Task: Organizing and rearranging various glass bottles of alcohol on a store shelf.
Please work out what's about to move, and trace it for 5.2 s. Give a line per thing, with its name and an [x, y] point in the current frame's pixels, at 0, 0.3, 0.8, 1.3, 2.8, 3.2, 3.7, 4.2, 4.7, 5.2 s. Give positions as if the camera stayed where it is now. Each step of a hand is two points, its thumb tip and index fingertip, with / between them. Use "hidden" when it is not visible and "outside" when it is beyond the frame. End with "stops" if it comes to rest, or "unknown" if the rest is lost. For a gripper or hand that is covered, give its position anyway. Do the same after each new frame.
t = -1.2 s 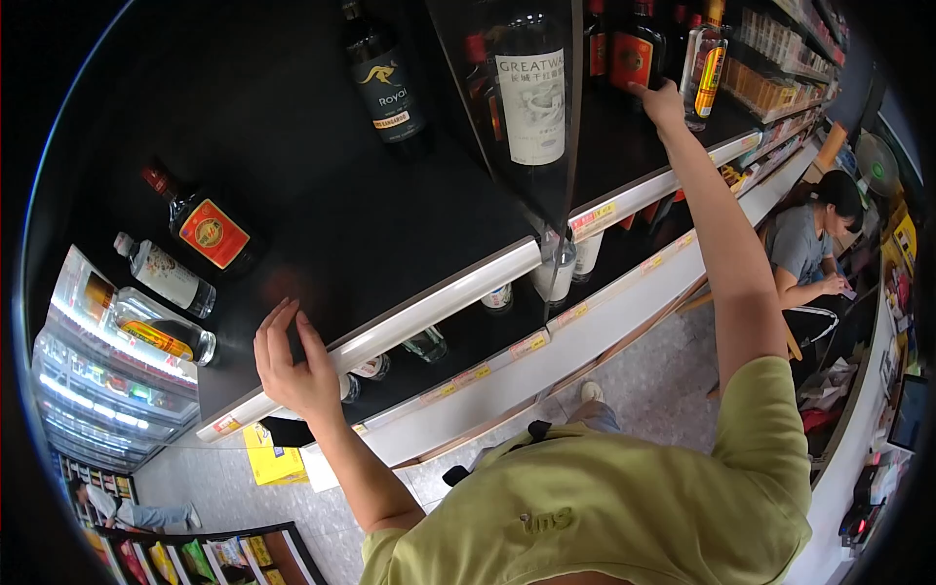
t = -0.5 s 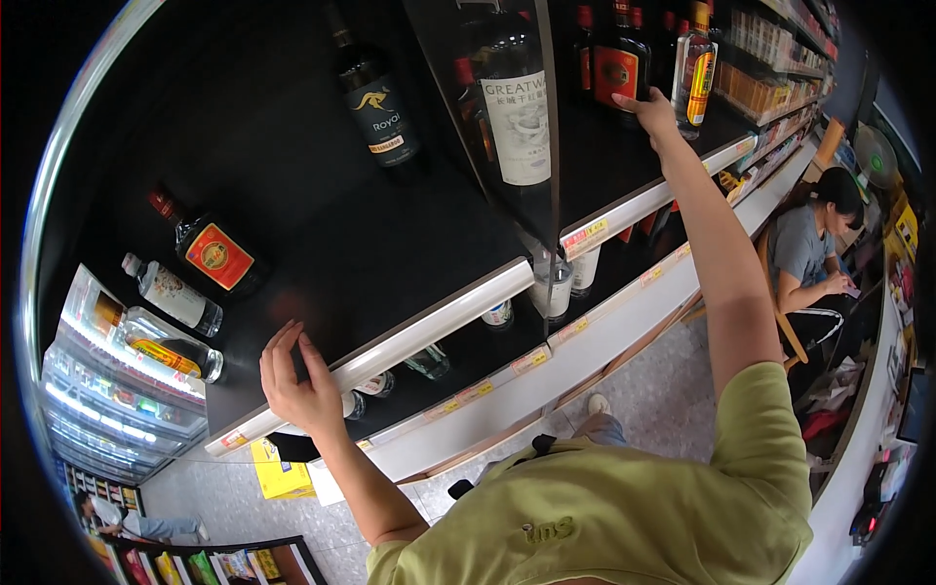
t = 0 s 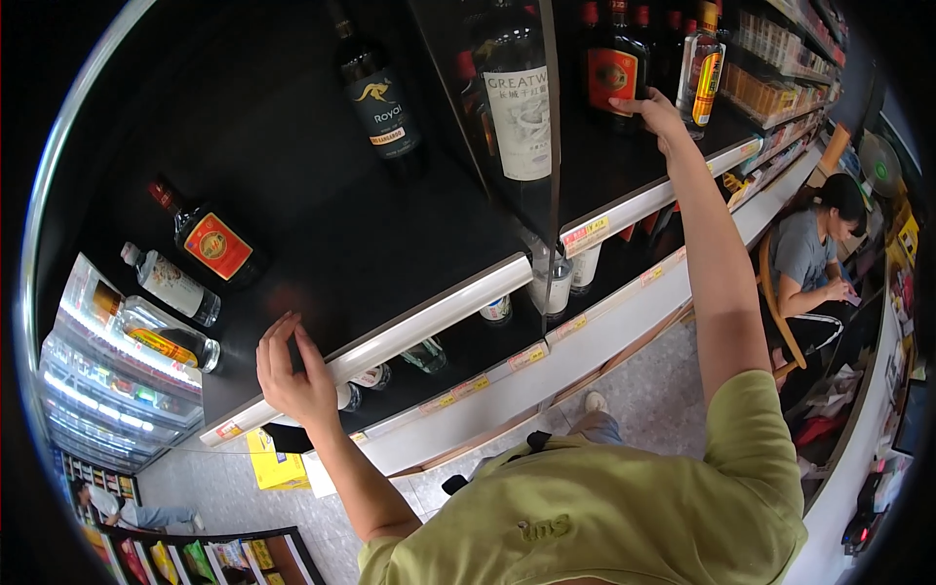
dark liquor bottle with red-orange label and red cap: [616, 70] [617, 69] [626, 74] [661, 90] [361, 166] [347, 176] [342, 168] [297, 175] [287, 170] [280, 170]
left hand: [296, 329]/[297, 319] [298, 325]/[297, 316] [300, 328]/[297, 318] [302, 328]/[300, 319] [336, 267]/[276, 212] [374, 221]/[287, 167] [393, 199]/[266, 163] [338, 166]/[246, 156] [317, 150]/[241, 153] [314, 148]/[229, 157]
right hand: [610, 98]/[633, 91] [605, 95]/[627, 84] [605, 104]/[613, 89] [626, 113]/[646, 100] [347, 246]/[358, 202] [348, 255]/[356, 211] [352, 262]/[358, 214] [505, 333]/[509, 258] [562, 374]/[559, 349] [559, 384]/[555, 365]

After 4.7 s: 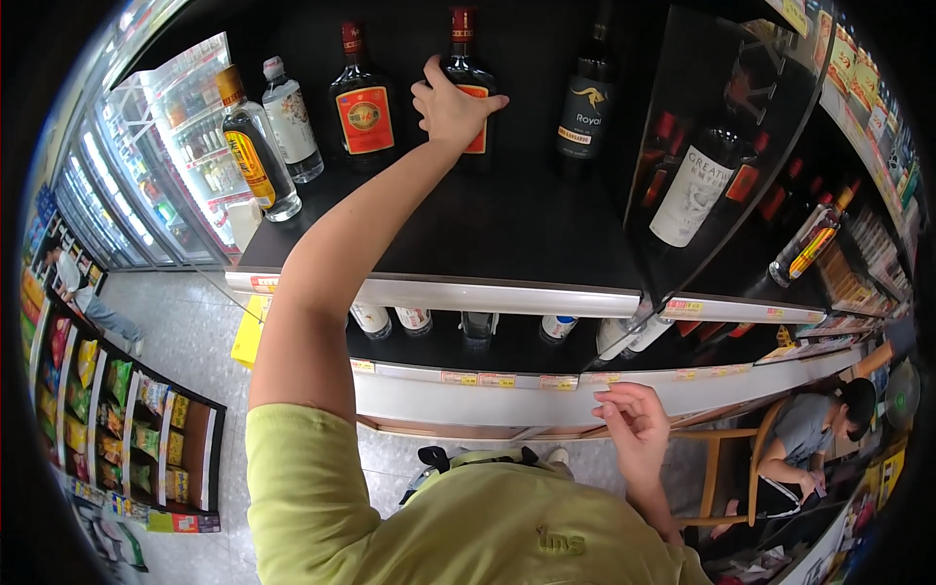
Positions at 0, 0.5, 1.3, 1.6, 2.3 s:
left hand: [503, 105]/[434, 60] [500, 101]/[422, 56] [454, 277]/[422, 221] [446, 317]/[425, 280] [420, 356]/[414, 334]
right hand: [605, 407]/[614, 385] [596, 414]/[601, 397] [715, 290]/[730, 272] [717, 221]/[725, 211] [698, 114]/[708, 124]

